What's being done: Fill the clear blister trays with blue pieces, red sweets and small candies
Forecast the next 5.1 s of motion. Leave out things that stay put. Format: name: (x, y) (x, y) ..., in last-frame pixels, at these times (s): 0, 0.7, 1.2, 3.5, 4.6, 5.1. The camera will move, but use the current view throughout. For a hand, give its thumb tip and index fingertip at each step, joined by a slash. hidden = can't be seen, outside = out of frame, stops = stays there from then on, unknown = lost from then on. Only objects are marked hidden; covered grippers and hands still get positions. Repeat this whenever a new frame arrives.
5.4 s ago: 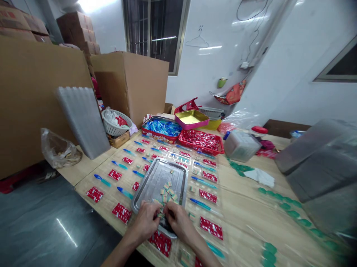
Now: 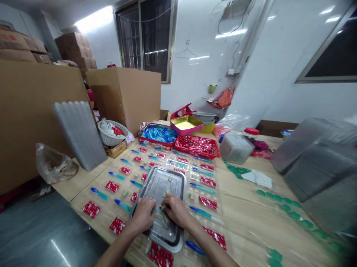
bunch of small tan-green candies: (162, 208) (157, 203) (158, 201) hidden hidden hidden
left hand: (155, 212)/(154, 213) (152, 207)/(156, 205) (155, 204)/(156, 203) unknown
right hand: (167, 209)/(163, 209) (163, 205)/(158, 203) (165, 203)/(159, 202) (139, 143)/(138, 144) (137, 148)/(137, 147) (139, 146)/(139, 146)

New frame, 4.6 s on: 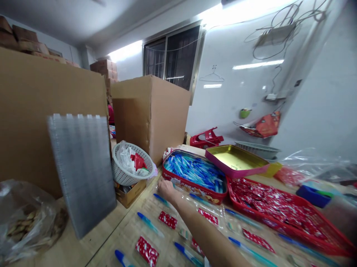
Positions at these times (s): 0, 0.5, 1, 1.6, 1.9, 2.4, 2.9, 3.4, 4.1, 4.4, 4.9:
right hand: (160, 190)/(160, 188) (163, 188)/(162, 187) (218, 252)/(210, 252) outside unknown

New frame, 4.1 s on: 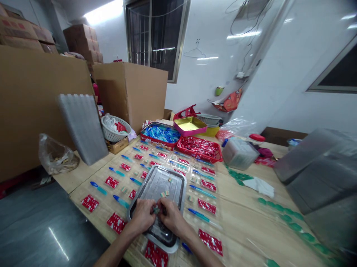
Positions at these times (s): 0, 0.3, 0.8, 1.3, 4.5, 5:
left hand: (153, 213)/(156, 210) (153, 214)/(156, 210) (154, 214)/(157, 210) (153, 213)/(156, 211) (149, 213)/(151, 213) (161, 193)/(162, 193)
right hand: (164, 214)/(159, 210) (164, 214)/(159, 211) (165, 214)/(160, 210) (164, 213)/(160, 211) (147, 159)/(145, 160) (174, 179)/(173, 180)

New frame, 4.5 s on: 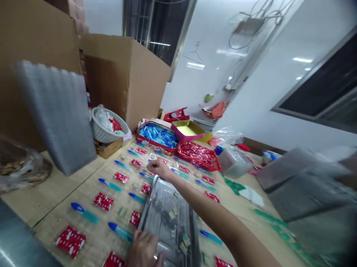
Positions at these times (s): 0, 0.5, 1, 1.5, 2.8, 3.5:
bunch of small tan-green candies: hidden hidden (188, 222) (189, 236) (177, 225) (177, 229)
left hand: (161, 250)/(162, 247) (172, 217)/(172, 216) (171, 214)/(171, 215) (175, 213)/(177, 212) (171, 228)/(175, 227) (176, 233)/(175, 232)
right hand: (150, 169)/(147, 170) (182, 195)/(180, 195) (191, 224)/(188, 224) (196, 247)/(191, 245) (184, 230)/(179, 227) (185, 236)/(180, 230)

